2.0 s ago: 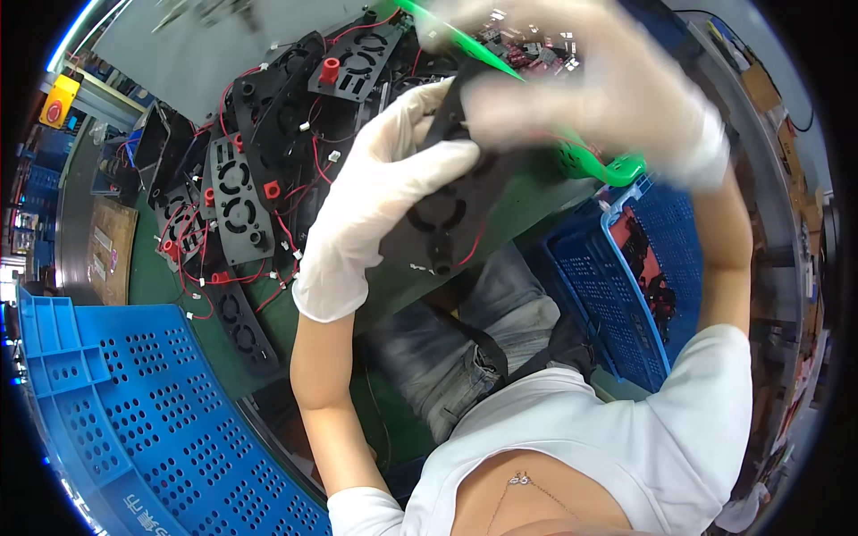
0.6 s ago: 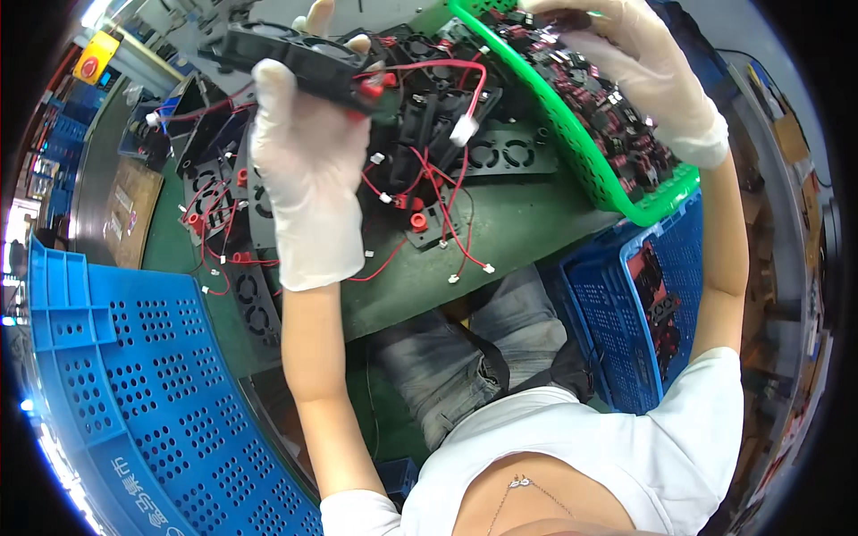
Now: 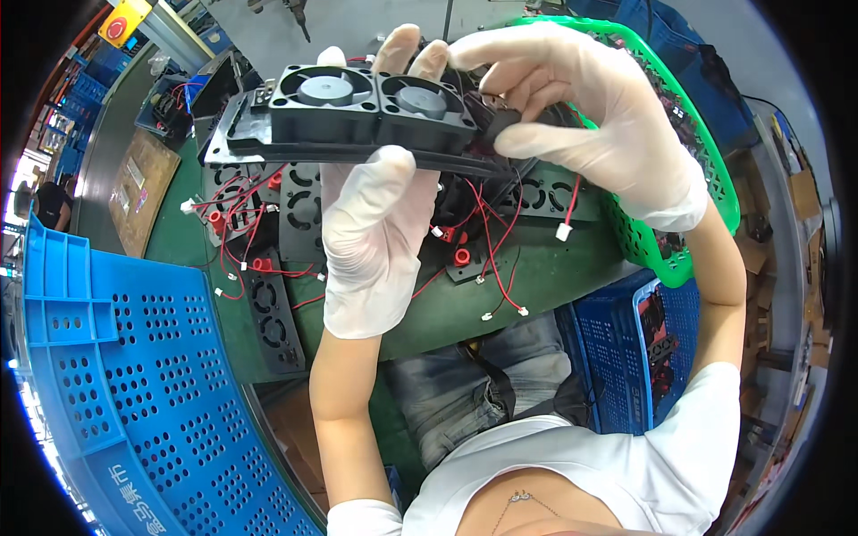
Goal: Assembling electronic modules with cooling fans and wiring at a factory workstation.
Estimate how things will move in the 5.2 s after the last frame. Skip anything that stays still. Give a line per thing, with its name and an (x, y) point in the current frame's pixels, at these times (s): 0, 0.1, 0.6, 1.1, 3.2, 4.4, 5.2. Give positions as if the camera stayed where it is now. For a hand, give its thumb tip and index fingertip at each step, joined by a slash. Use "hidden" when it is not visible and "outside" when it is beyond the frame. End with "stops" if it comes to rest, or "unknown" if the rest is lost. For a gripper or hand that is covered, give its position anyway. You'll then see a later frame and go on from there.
black dual-fan module: (359, 123) (364, 121) (354, 120) (396, 57) (492, 212) (495, 214) (488, 212)
small red-black USB board: (496, 123) (492, 118) (472, 123) (523, 68) (498, 130) (503, 135) (496, 131)
left hand: (399, 155)/(345, 35) (404, 153)/(348, 35) (392, 133)/(336, 59) (390, 126)/(382, 66) (506, 166)/(504, 147) stops
right hand: (506, 146)/(472, 88) (505, 138)/(481, 73) (493, 134)/(481, 99) (517, 43)/(506, 50) unknown

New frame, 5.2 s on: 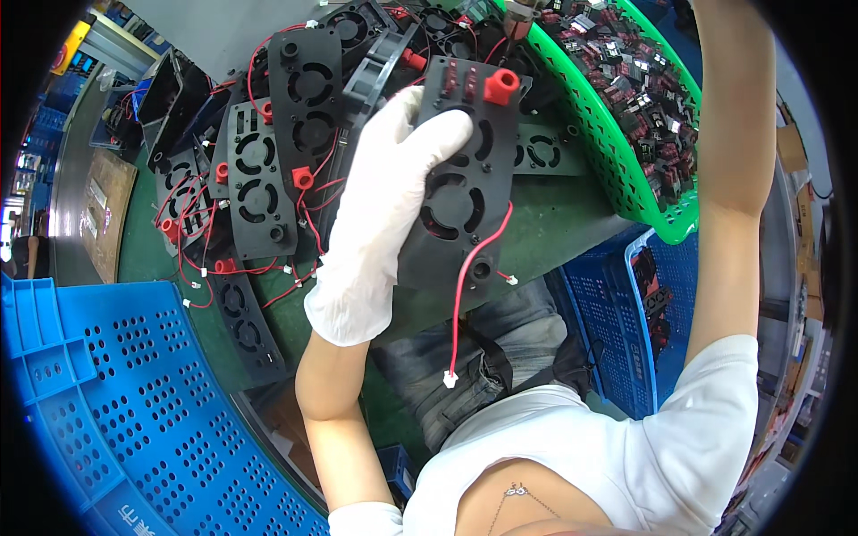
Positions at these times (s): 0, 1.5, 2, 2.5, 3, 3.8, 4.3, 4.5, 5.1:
small red-black USB board: (460, 82) (461, 91) (469, 93) (461, 89) (463, 91) (461, 90) (473, 96) stops
left hand: (474, 120)/(468, 96) (470, 127)/(459, 109) (472, 127)/(478, 121) (464, 123)/(469, 112) (473, 124)/(467, 110) (463, 125)/(443, 98) (480, 138)/(460, 106) (485, 136)/(469, 103) (477, 129)/(479, 121)

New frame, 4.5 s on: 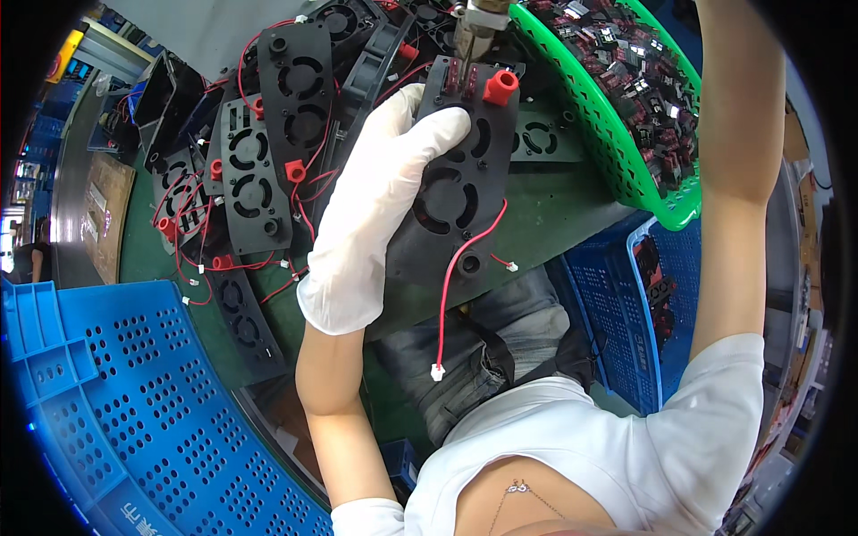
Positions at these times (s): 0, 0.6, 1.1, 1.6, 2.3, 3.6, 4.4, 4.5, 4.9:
black dual-fan module: (453, 172) (449, 173) (447, 170) (448, 166) (615, 280) hidden hidden hidden hidden
black dual-fan module: hidden hidden hidden hidden hidden (490, 41) outside outside outside
small red-black USB board: (461, 79) (455, 78) (445, 79) (448, 66) hidden hidden hidden hidden hidden
small red-black USB board: hidden hidden hidden hidden hidden (617, 86) outside outside outside
left hand: (472, 122)/(457, 91) (464, 116)/(468, 109) (456, 118)/(434, 89) (453, 114)/(461, 90) (596, 292)/(597, 144) (474, 54)/(481, 14) outside outside (375, 66)/(360, 9)

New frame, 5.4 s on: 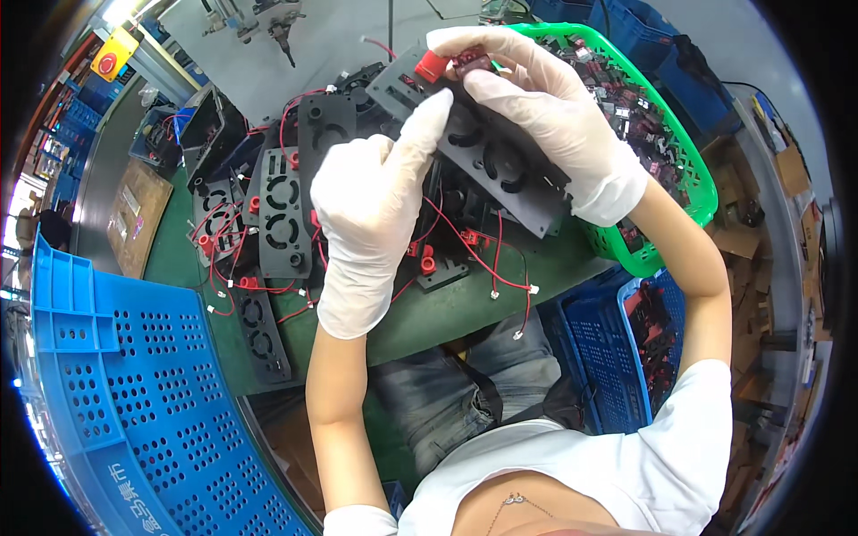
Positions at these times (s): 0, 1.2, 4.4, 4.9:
black dual-fan module: (472, 141) (442, 183) (446, 391) (449, 390)
small red-black USB board: (469, 63) (466, 125) (427, 347) (429, 344)
left hand: (416, 142)/(434, 92) (441, 176)/(437, 131) (442, 379)/(425, 339) (443, 377)/(427, 337)
right hand: (471, 81)/(434, 46) (485, 134)/(448, 96) unknown

